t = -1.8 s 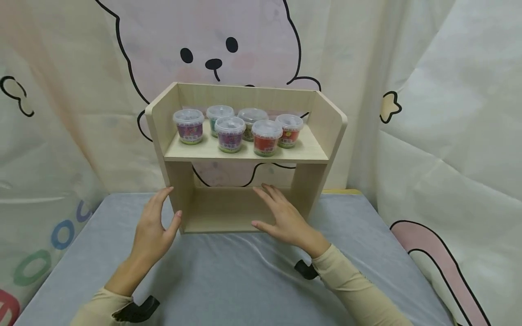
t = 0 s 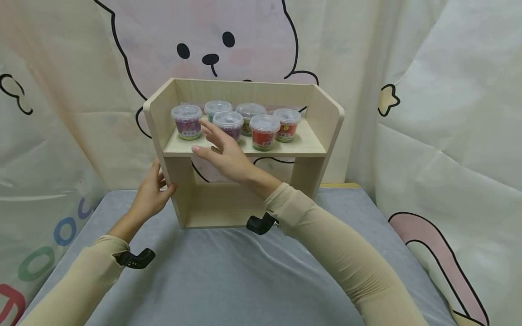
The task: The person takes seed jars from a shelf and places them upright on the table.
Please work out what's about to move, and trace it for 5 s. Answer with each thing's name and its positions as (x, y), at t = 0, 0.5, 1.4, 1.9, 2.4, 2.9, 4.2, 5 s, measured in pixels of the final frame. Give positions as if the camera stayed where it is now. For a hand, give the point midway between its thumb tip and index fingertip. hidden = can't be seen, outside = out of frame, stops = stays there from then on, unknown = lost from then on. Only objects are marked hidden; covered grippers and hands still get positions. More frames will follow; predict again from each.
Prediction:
purple seed jar: (188, 122) (188, 122) (178, 127) (175, 133) (187, 166) (200, 208) (191, 236) (191, 237)
right hand: (199, 133) (188, 114) (185, 115) (177, 122) (192, 157) (204, 205) (193, 235) (200, 225)

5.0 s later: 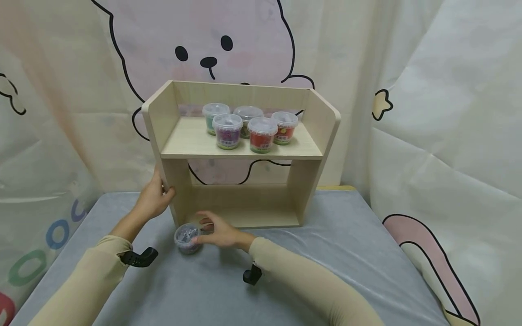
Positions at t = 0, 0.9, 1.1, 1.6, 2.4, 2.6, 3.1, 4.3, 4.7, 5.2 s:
purple seed jar: (228, 131) (228, 131) (228, 131) (228, 131) (228, 131) (227, 130) (224, 130) (219, 147) (223, 162) (222, 189)
right hand: (197, 227) (215, 207) (220, 201) (231, 173) (234, 122) (231, 119) (229, 119) (221, 139) (225, 156) (224, 186)

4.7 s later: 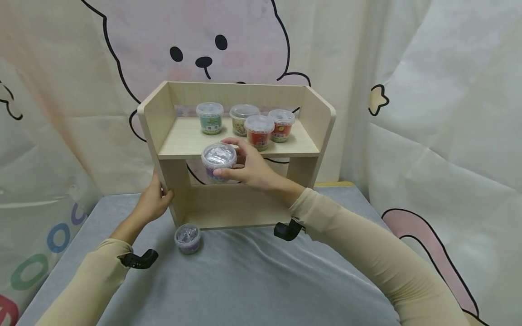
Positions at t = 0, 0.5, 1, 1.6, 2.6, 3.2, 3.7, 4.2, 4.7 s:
purple seed jar: (219, 161) (220, 189) (218, 209) (221, 223) (217, 236) stops
right hand: (222, 155) (222, 185) (220, 207) (222, 221) (218, 235) (230, 215) (238, 190) (265, 159) (281, 129)

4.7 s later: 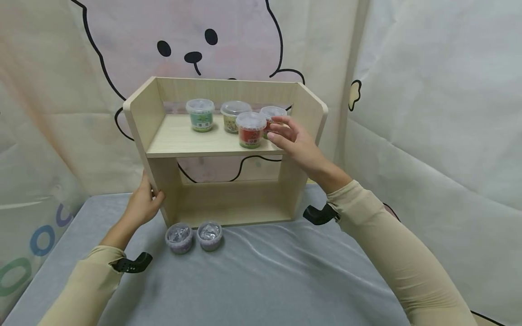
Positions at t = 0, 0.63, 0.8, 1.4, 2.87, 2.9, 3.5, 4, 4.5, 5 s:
red seed jar: (250, 129) (247, 131) (247, 132) (250, 133) (252, 188) (251, 191) (242, 215) (239, 227) stops
right hand: (273, 126) (260, 120) (257, 120) (254, 122) (257, 185) (257, 187) (247, 213) (244, 226) (242, 231) (246, 226)

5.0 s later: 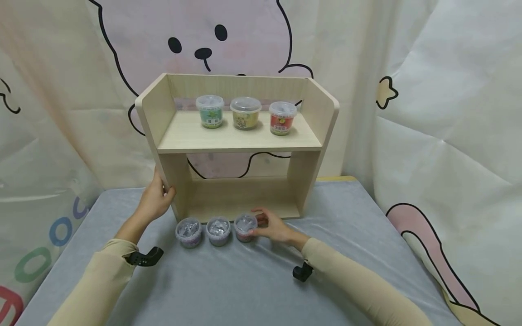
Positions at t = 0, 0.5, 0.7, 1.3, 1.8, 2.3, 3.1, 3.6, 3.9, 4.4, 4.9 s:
red seed jar: (282, 119) (282, 119) (282, 119) (282, 119) (282, 119) (282, 119) (282, 119) (278, 127) (279, 134) (277, 163) (269, 196)
right hand: (254, 223) (262, 208) (262, 198) (277, 153) (298, 111) (294, 104) (285, 111) (283, 118) (283, 127) (281, 158) (274, 195)

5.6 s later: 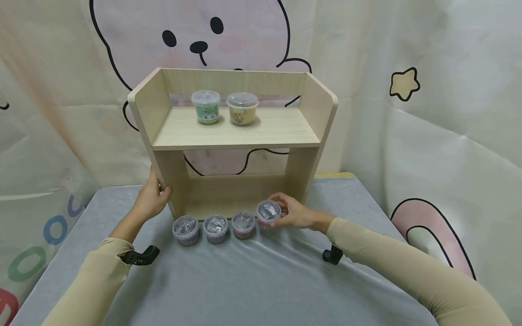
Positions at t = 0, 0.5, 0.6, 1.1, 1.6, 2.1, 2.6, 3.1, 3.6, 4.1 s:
red seed jar: (269, 214) (270, 222) (270, 222) (270, 223) stops
right hand: (273, 214) (274, 220) (274, 221) (275, 213) (275, 201) (268, 189) (264, 162) (260, 125) (259, 96) (252, 94)

